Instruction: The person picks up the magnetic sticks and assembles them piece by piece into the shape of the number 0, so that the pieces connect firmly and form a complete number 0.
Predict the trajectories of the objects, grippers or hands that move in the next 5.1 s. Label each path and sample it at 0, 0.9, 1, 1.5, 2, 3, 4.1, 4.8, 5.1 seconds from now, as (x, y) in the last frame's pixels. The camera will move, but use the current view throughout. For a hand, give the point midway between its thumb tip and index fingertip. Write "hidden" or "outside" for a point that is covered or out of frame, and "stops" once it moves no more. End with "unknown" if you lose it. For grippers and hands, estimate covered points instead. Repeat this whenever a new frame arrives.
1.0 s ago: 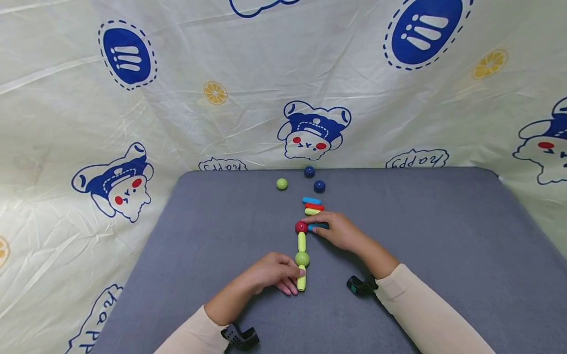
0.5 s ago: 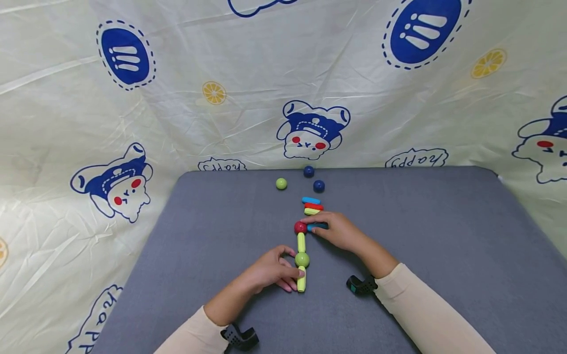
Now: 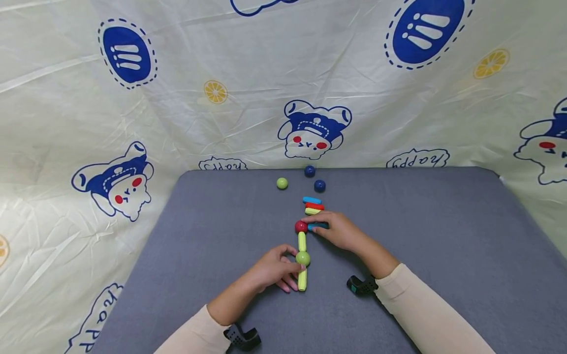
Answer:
dark blue magnetic ball: (320, 186) (320, 186) (320, 186) (320, 186) (319, 186) (343, 201) (337, 274) (305, 308) (302, 301)
right hand: (316, 224) (321, 214) (325, 207) (330, 183) (328, 183) (351, 199) (343, 270) (312, 306) (310, 298)

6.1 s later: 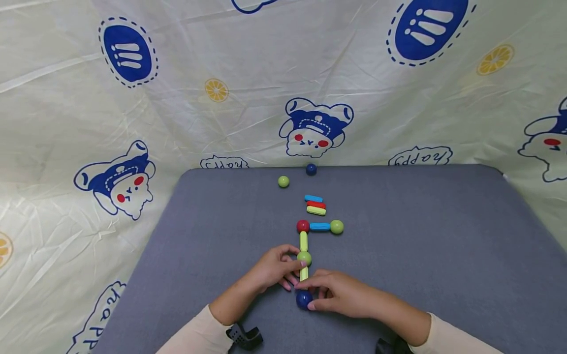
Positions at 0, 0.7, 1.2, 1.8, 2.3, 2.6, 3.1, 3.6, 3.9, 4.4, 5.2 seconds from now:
lime green magnetic stick: (316, 210) (316, 210) (316, 210) (316, 210) (315, 211) (316, 211) (318, 212) (323, 244) (323, 269) (322, 288) (320, 290)
right hand: (312, 294) (323, 250) (327, 222) (326, 210) (325, 211) (327, 211) (329, 213) (334, 244) (333, 267) (330, 286) (329, 287)

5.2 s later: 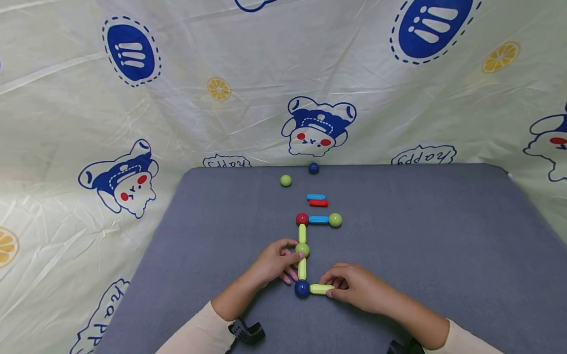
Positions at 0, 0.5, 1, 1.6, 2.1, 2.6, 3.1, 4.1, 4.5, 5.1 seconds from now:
dark blue magnetic ball: (314, 168) (314, 168) (314, 168) (314, 168) (314, 168) (314, 168) (314, 168) (321, 174) (336, 184) (356, 215)
left hand: (313, 249) (311, 250) (316, 274) (315, 285) stops
right hand: (331, 287) (331, 286) (331, 286) (332, 284) (346, 221) (341, 191) (331, 176) (329, 175) (344, 184) (363, 212)

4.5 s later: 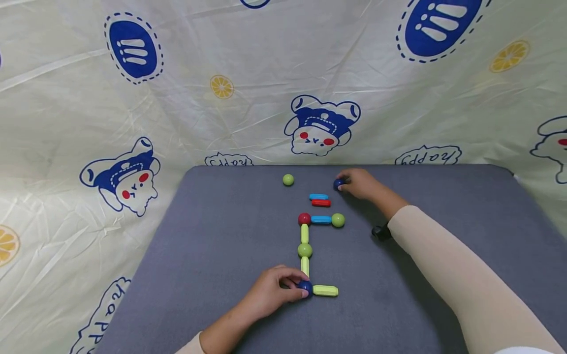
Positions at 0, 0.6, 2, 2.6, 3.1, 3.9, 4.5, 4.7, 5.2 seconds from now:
dark blue magnetic ball: (339, 184) (360, 215) (351, 285) (346, 290) stops
right hand: (347, 184) (367, 212) (357, 282) (352, 288) unknown

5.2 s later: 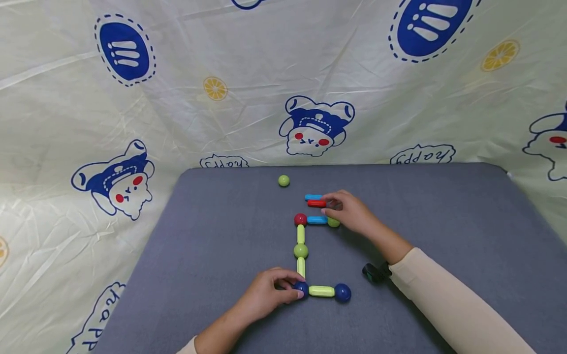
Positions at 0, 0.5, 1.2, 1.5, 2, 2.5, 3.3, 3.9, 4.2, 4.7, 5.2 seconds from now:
red magnetic stick: (317, 204) (317, 203) (316, 204) (318, 202) (325, 203) (338, 222) (343, 261) (342, 269) stops
right hand: (331, 204) (329, 202) (328, 205) (329, 202) (338, 204) (345, 224) (351, 258) (349, 266) stops

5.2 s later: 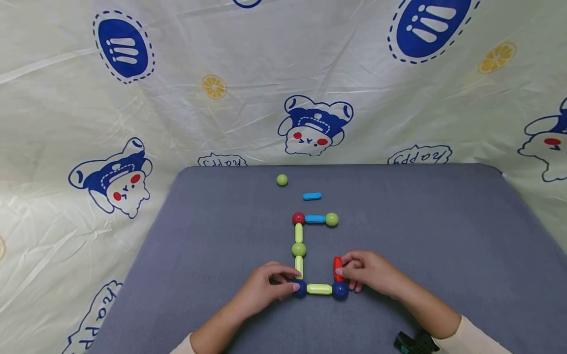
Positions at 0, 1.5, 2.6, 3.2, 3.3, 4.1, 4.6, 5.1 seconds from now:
lime green magnetic ball: (282, 180) (282, 180) (287, 181) (317, 202) (323, 208) (336, 246) (337, 251) (338, 252)
left hand: (309, 278) (291, 182) (301, 179) (328, 199) (334, 205) (348, 243) (349, 249) (349, 249)

